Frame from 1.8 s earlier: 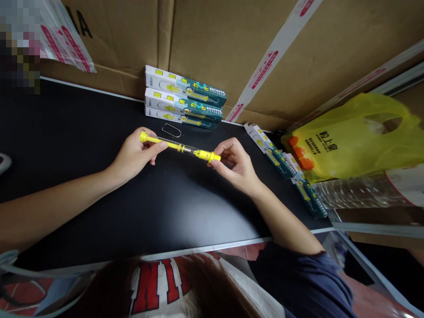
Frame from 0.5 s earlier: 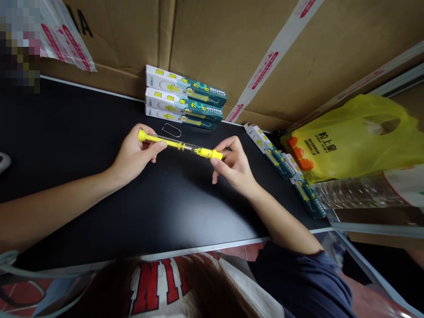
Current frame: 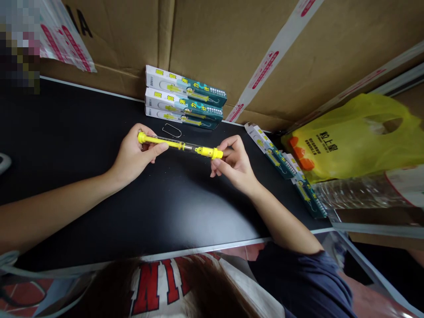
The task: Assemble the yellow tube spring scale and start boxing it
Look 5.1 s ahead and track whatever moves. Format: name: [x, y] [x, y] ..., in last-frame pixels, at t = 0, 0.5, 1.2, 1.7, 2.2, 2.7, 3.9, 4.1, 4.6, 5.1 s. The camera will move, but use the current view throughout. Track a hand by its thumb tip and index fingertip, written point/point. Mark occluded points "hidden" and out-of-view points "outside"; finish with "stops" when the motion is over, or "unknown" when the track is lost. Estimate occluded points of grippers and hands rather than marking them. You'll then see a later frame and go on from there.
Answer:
yellow tube spring scale: [180, 146] [181, 147] [181, 146] [188, 140] [187, 141] [186, 143] [178, 146] stops
left hand: [168, 148]/[151, 139] [169, 149]/[153, 142] [169, 145]/[153, 142] [166, 135]/[161, 135] [165, 135]/[160, 135] [161, 137]/[157, 137] [162, 144]/[152, 136] [162, 144]/[152, 136] stops
right hand: [211, 159]/[224, 151] [211, 160]/[218, 151] [213, 153]/[216, 147] [219, 148]/[222, 141] [218, 150]/[222, 144] [217, 155]/[220, 148] [207, 161]/[211, 155] stops

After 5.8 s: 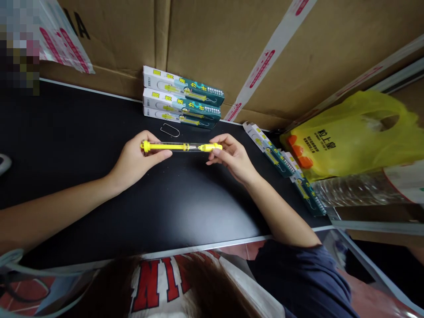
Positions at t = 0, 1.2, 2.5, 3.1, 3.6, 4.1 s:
yellow tube spring scale: [182, 148] [205, 146] [192, 139] [195, 142] [197, 144] [197, 145]
left hand: [173, 154]/[158, 148] [161, 148]/[164, 149] [202, 145]/[208, 107] [201, 148]/[208, 120] unknown
right hand: [211, 150]/[212, 144] [230, 135]/[228, 136] [210, 117]/[207, 121] [215, 123]/[206, 116] [213, 132]/[217, 128] [220, 127]/[216, 127]

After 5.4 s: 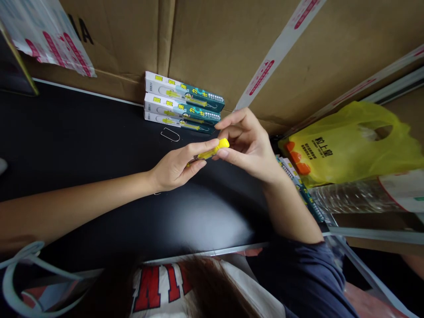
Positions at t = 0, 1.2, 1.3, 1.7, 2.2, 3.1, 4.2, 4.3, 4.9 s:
yellow tube spring scale: [199, 157] [202, 159] [202, 157] [200, 155] [185, 157] [178, 150] [176, 155] [177, 156] [175, 160]
metal wire hanging loop: [170, 134] [170, 134] [170, 134] [170, 134] [170, 134] hidden [197, 149] [197, 150] [204, 142]
left hand: [206, 164]/[218, 148] [208, 168]/[222, 153] [207, 165]/[222, 149] [207, 165]/[220, 145] [203, 142]/[201, 139] [194, 128]/[190, 132] [188, 135]/[187, 137] [189, 137]/[187, 138] [191, 144]/[186, 143]
right hand: [215, 154]/[219, 137] [216, 152]/[234, 161] [221, 153]/[232, 157] [226, 156]/[224, 145] [218, 130]/[209, 123] [206, 136]/[199, 124] [202, 154]/[202, 154] [203, 153]/[204, 153] [208, 138]/[207, 139]

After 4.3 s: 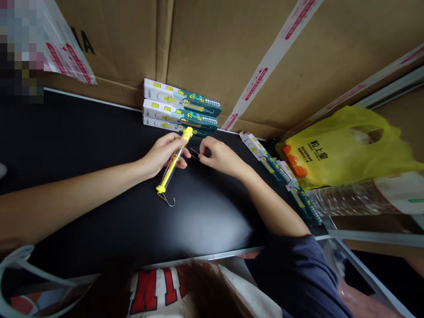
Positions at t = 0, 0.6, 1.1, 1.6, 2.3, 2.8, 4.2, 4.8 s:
yellow tube spring scale: [175, 160] [173, 164] [172, 165] [170, 169] [174, 171] [177, 171] [170, 168] [181, 157]
metal wire hanging loop: [195, 154] [201, 146] [200, 148] [201, 154] [206, 148] [208, 140] [209, 133] [207, 147]
left hand: [187, 141]/[185, 143] [189, 148]/[184, 147] [191, 150]/[186, 151] [194, 153]/[187, 156] [200, 146]/[189, 155] [195, 143]/[191, 155] [190, 137]/[197, 154] [201, 149]/[193, 142]
right hand: [201, 157]/[202, 157] [205, 143]/[205, 144] [207, 143]/[202, 148] [205, 147]/[201, 154] [198, 150]/[194, 143] [196, 143]/[198, 133] [200, 147]/[205, 133] [203, 152]/[208, 140]

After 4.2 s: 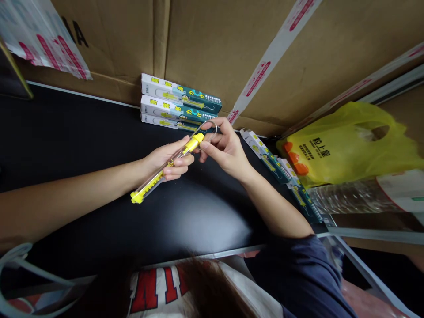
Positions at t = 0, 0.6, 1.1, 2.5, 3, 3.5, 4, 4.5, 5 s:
yellow tube spring scale: [168, 167] [180, 155] [187, 150] [218, 138] [224, 134] [226, 135] [226, 136] [230, 136] [212, 147]
metal wire hanging loop: [209, 131] [207, 146] [204, 150] [227, 130] [234, 128] [236, 127] [237, 127] [243, 125] hidden
left hand: [190, 135]/[196, 152] [201, 147]/[192, 140] [203, 152]/[189, 143] [213, 166]/[209, 156] [211, 176]/[208, 162] [211, 180]/[209, 172] [210, 184]/[208, 171] [207, 193]/[209, 178] [208, 192]/[207, 176]
right hand: [199, 145]/[204, 131] [202, 150]/[207, 138] [201, 155]/[199, 148] [236, 108]/[212, 114] [249, 101]/[223, 109] [250, 98]/[225, 108] [254, 98]/[225, 108] [253, 98]/[225, 108] [231, 111]/[212, 120]

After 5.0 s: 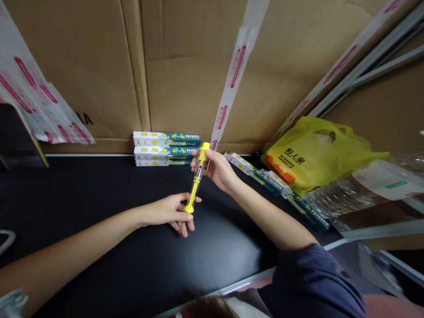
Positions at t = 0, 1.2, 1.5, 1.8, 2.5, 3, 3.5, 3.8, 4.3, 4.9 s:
yellow tube spring scale: [197, 178] [198, 177] [194, 178] [173, 181] [154, 185] [158, 190] [155, 190] [156, 190] [158, 194] [161, 196]
white and teal product box: [247, 169] [247, 169] [247, 169] [247, 169] [216, 191] [213, 201] [216, 202] [216, 200] [217, 201] [228, 204]
left hand: [202, 219]/[201, 203] [196, 227]/[200, 213] [195, 203]/[193, 200] [169, 200]/[168, 204] [142, 199]/[145, 198] [144, 201]/[145, 202] [142, 199]/[141, 200] [142, 199]/[142, 199] [145, 202]/[144, 201] [146, 204]/[145, 203]
right hand: [203, 149]/[192, 157] [204, 142]/[193, 151] [202, 146]/[190, 153] [191, 163]/[186, 159] [203, 193]/[198, 181] [179, 197]/[176, 199] [183, 199]/[178, 195] [186, 201]/[178, 196] [181, 206]/[183, 201] [192, 212]/[189, 198]

